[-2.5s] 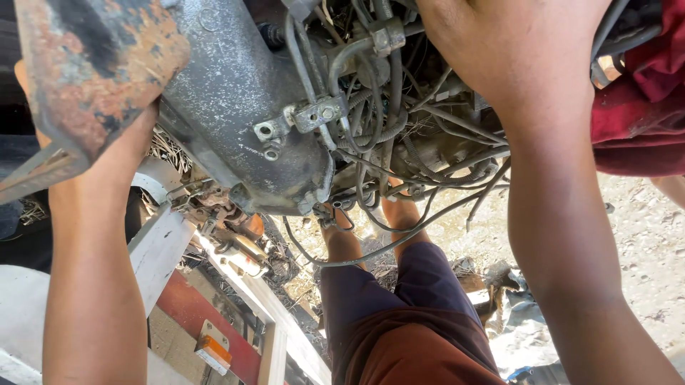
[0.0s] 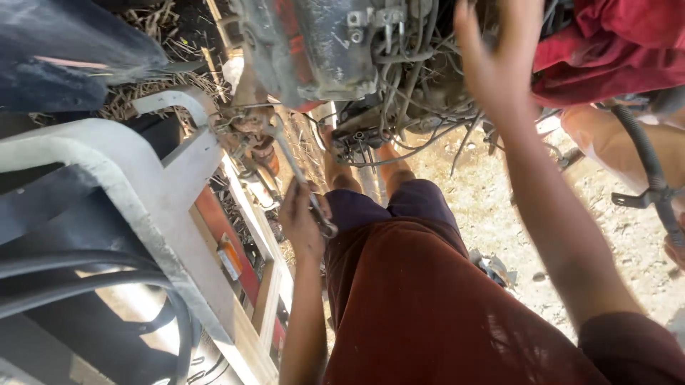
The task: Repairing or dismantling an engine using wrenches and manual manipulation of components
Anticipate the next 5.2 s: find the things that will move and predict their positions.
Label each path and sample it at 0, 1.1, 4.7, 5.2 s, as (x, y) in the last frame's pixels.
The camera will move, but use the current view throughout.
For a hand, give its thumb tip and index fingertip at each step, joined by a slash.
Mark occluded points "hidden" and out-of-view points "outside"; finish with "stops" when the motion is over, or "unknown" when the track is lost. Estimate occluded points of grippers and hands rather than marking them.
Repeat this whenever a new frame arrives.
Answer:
silver combination wrench: (303, 176) (425, 106) hidden (380, 140)
left hand: (303, 177)/(316, 180) (370, 254)/(368, 246) outside outside
right hand: (455, 5)/outside (437, 115)/(445, 135) unknown

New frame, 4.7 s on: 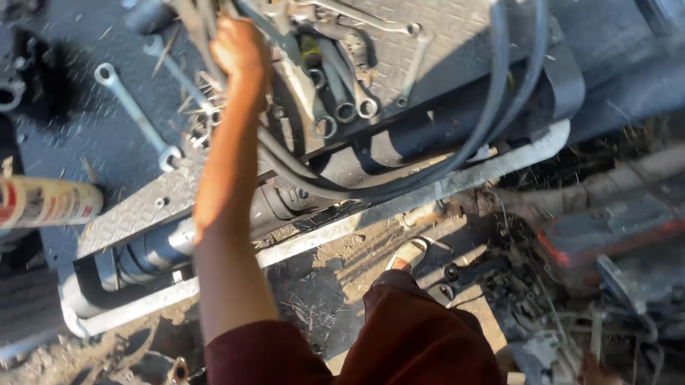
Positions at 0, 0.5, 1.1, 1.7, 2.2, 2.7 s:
silver combination wrench: hidden (600, 337) outside outside outside hidden
silver combination wrench: (227, 19) (423, 182) outside outside (550, 377) outside
left hand: (234, 25)/(237, 30) (428, 142)/(431, 136) outside (600, 329)/(603, 348) (554, 314)/(555, 328) (595, 325)/(594, 341)

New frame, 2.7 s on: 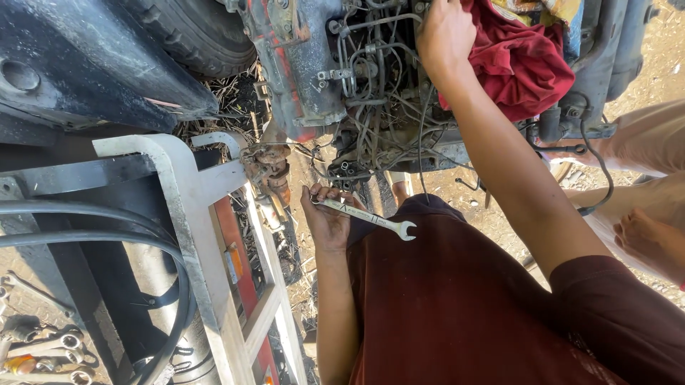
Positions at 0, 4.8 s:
silver combination wrench: (364, 216) (267, 49)
left hand: (305, 185)/(315, 195) (261, 47)/(259, 43)

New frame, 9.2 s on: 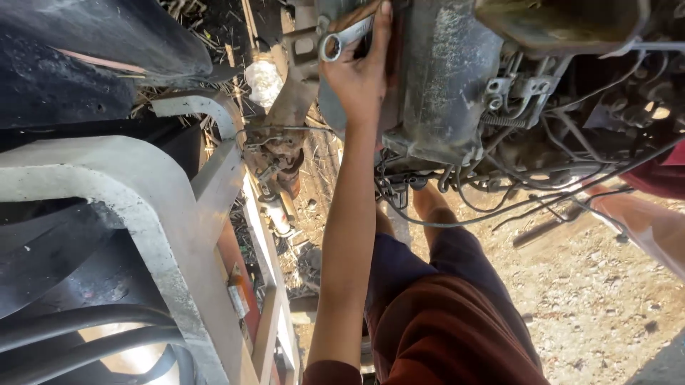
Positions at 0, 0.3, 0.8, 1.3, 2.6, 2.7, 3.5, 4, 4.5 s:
silver combination wrench: (359, 30) (357, 41) (368, 46) hidden (370, 31) (371, 18) hidden hidden hidden
left hand: (383, 23)/(369, 11) (387, 27)/(376, 17) (360, 42)/(363, 36) (367, 73)/(358, 83) (384, 26)/(346, 56) (385, 27)/(361, 35) (376, 23)/(334, 38) (375, 26)/(331, 43) (376, 27)/(335, 56)

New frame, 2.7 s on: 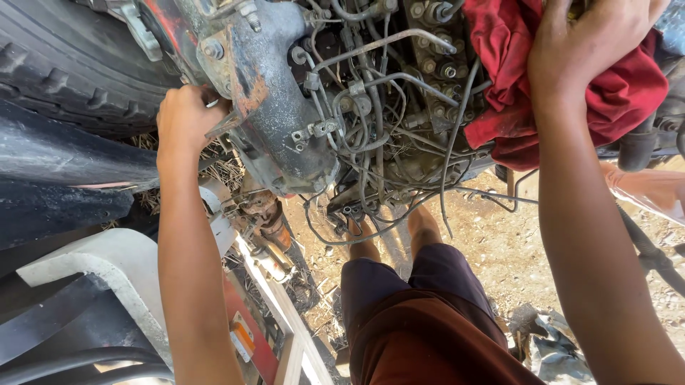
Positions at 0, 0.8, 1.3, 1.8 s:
left hand: (222, 105)/(217, 113) (234, 101)/(211, 119) (237, 103)/(214, 122) (244, 101)/(217, 130)
right hand: outside/(586, 17) outside outside outside

